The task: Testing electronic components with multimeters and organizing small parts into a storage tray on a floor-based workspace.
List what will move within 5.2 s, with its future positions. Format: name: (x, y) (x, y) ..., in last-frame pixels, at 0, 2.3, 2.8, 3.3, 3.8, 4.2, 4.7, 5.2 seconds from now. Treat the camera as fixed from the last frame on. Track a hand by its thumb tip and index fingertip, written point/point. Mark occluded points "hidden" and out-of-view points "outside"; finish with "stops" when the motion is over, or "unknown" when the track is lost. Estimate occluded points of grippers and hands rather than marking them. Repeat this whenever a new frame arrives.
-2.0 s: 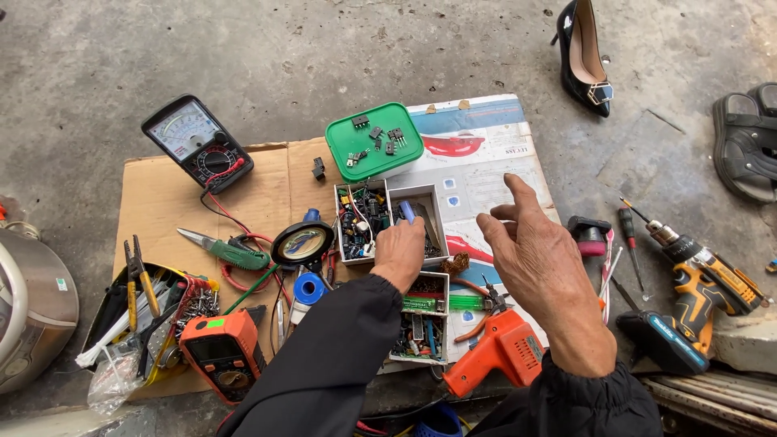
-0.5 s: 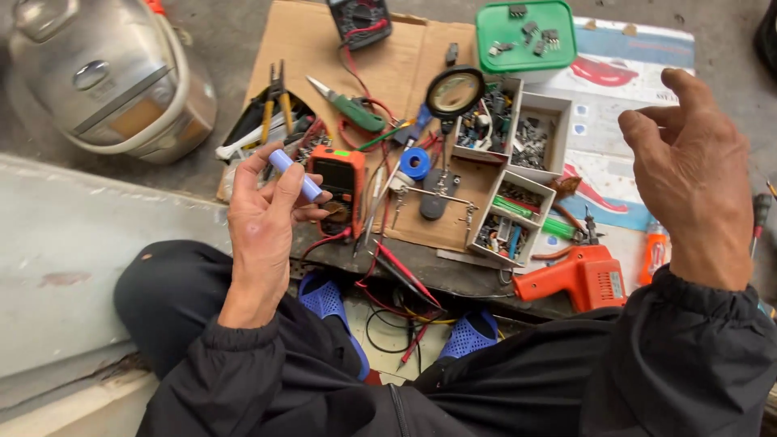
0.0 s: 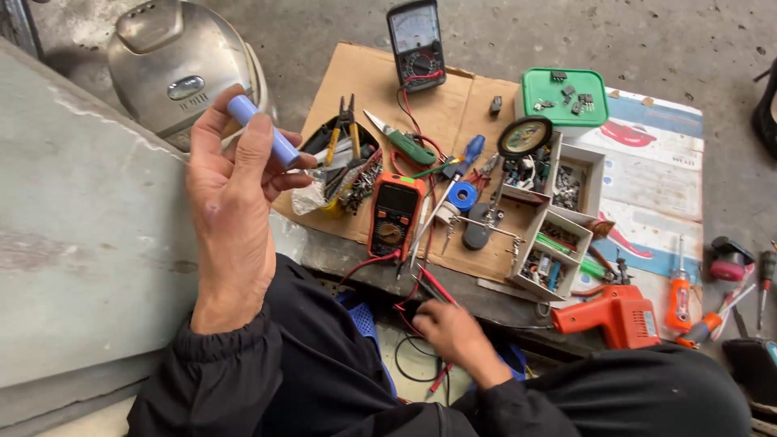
light purple cylindrical battery: (262, 131) outside (449, 38) (414, 86) (421, 193) (412, 201) (399, 193) (403, 245)
orange digital multimeter: (395, 217) outside (475, 44) (472, 51) stops
red test probe with lead: (438, 379) hidden hidden hidden hidden (440, 352) (440, 337) hidden
left hand: (265, 130)/(246, 91) outside (478, 27)/(461, 24) (433, 73)/(430, 84) (429, 198)/(419, 190) (423, 203)/(422, 220) (415, 180)/(426, 200) (430, 234)/(435, 237)

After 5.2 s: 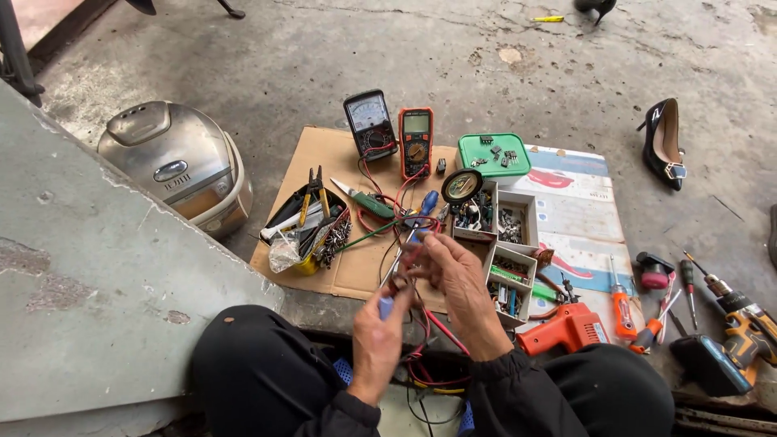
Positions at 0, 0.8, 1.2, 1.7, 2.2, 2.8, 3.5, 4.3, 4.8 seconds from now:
light purple cylindrical battery: (385, 307) (318, 289) (360, 359) (395, 304) (392, 303) (393, 303) (397, 306) (410, 296) (398, 296)
red test probe with lead: hidden hidden hidden (403, 290) (403, 289) (431, 305) (486, 298) (480, 309) (480, 307)
black test probe with lead: hidden hidden hidden (414, 288) (413, 286) (428, 293) (493, 293) (482, 301) (484, 300)
left hand: (408, 294)/(412, 296) (331, 271)/(340, 286) (385, 344)/(385, 331) (422, 292)/(422, 320) (417, 290)/(423, 308) (413, 285)/(422, 293) (399, 303)/(394, 280) (418, 309)/(418, 286) (392, 287)/(395, 284)
right hand: (430, 240)/(413, 238) (529, 299)/(519, 269) (493, 274)/(480, 249) (433, 364)/(420, 346) (422, 322)/(429, 288) (453, 308)/(459, 286) (494, 292)/(482, 279) (475, 302)/(471, 287) (477, 300)/(475, 286)

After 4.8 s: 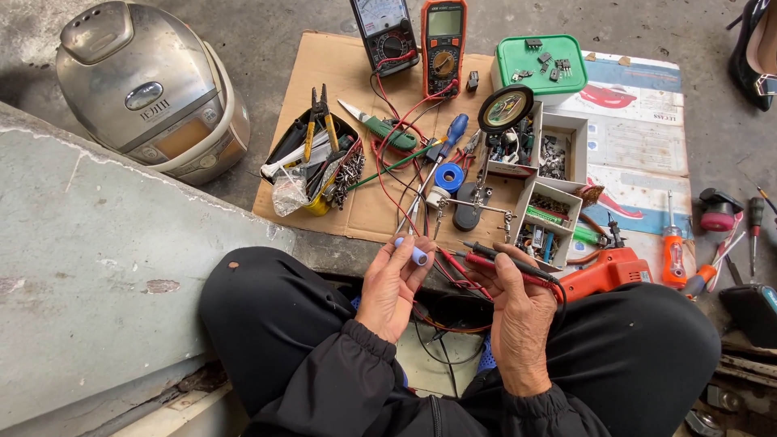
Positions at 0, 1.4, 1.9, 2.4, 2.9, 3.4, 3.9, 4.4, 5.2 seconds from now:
light purple cylindrical battery: (410, 250) (405, 255) (404, 256) (396, 249) (389, 244) (382, 246) (396, 243) stops
red test probe with lead: (504, 268) (473, 271) (471, 270) (472, 266) (456, 261) (459, 266) (457, 273) (451, 276) (451, 276)
black test probe with lead: (510, 261) (480, 262) (478, 261) (476, 259) (463, 256) stops
left hand: (404, 241)/(407, 237) (396, 242)/(413, 249) (395, 243)/(411, 246) (395, 241)/(409, 239) (384, 239)/(407, 236) (375, 238)/(397, 237) (393, 240)/(406, 231) stops
right hand: (502, 262)/(500, 244) (472, 265)/(467, 246) (469, 265)/(465, 248) (475, 261)/(469, 242) (468, 257)/(461, 252) (472, 257)/(465, 242) (480, 259)/(470, 245) (468, 262)/(454, 246) (467, 262)/(453, 249)

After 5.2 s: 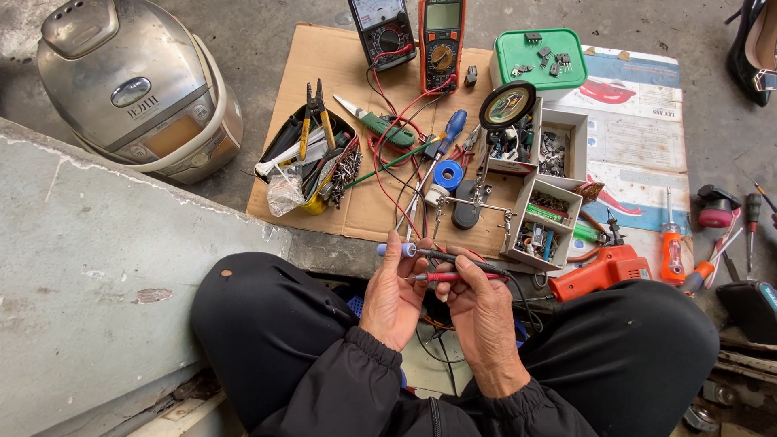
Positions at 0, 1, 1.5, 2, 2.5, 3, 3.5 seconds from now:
light purple cylindrical battery: (397, 249) (416, 237) (410, 241) (421, 248) (418, 218) (449, 233) (451, 234)
red test probe with lead: (450, 277) (456, 285) (460, 283) (461, 282) (480, 326) (529, 246) (524, 253)
black test probe with lead: (461, 260) (448, 263) (452, 260) (456, 262) (448, 233) hidden hidden
left hand: (390, 238)/(419, 241) (432, 254)/(438, 241) (429, 255)/(435, 224) (444, 263)/(444, 231) (439, 231)/(434, 201) (465, 247)/(461, 216) (467, 250)/(463, 221)
right hand: (467, 263)/(452, 249) (467, 265)/(464, 265) (474, 261)/(465, 271) (473, 260)/(467, 270) (466, 341)/(468, 311) (487, 249)/(509, 212) (476, 253)/(487, 236)

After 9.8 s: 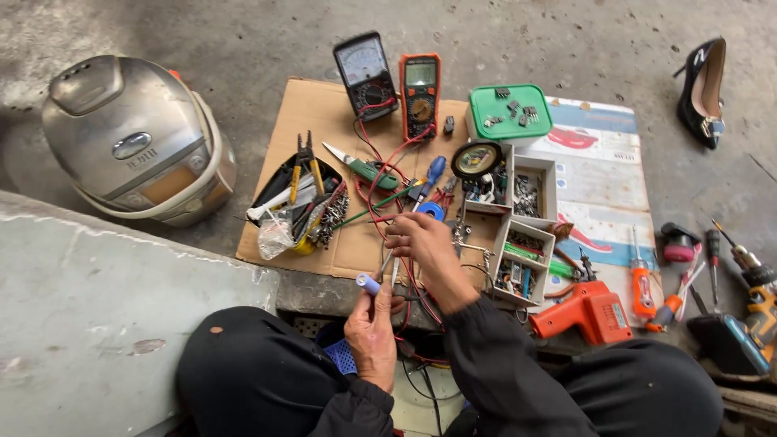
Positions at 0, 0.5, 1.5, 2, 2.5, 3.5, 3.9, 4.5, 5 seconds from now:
light purple cylindrical battery: (368, 284) (371, 284) (421, 302) (422, 303) (426, 304) (420, 303) (430, 301) stops
red test probe with lead: hidden hidden (474, 300) (477, 304) (480, 309) (476, 308) (489, 312) (500, 319) (499, 318)
left hand: (389, 290)/(383, 272) (390, 286)/(386, 272) (431, 313)/(425, 287) (434, 315)/(429, 290) (437, 315)/(434, 291) (431, 317)/(428, 295) (441, 320)/(439, 295) stops
right hand: (404, 222)/(396, 222) (389, 209)/(384, 220) (452, 305)/(452, 291) (448, 309)/(449, 295) (440, 312)/(445, 303) (436, 311)/(439, 307) (451, 312)/(454, 304) (461, 314)/(465, 310) (461, 316)/(465, 308)

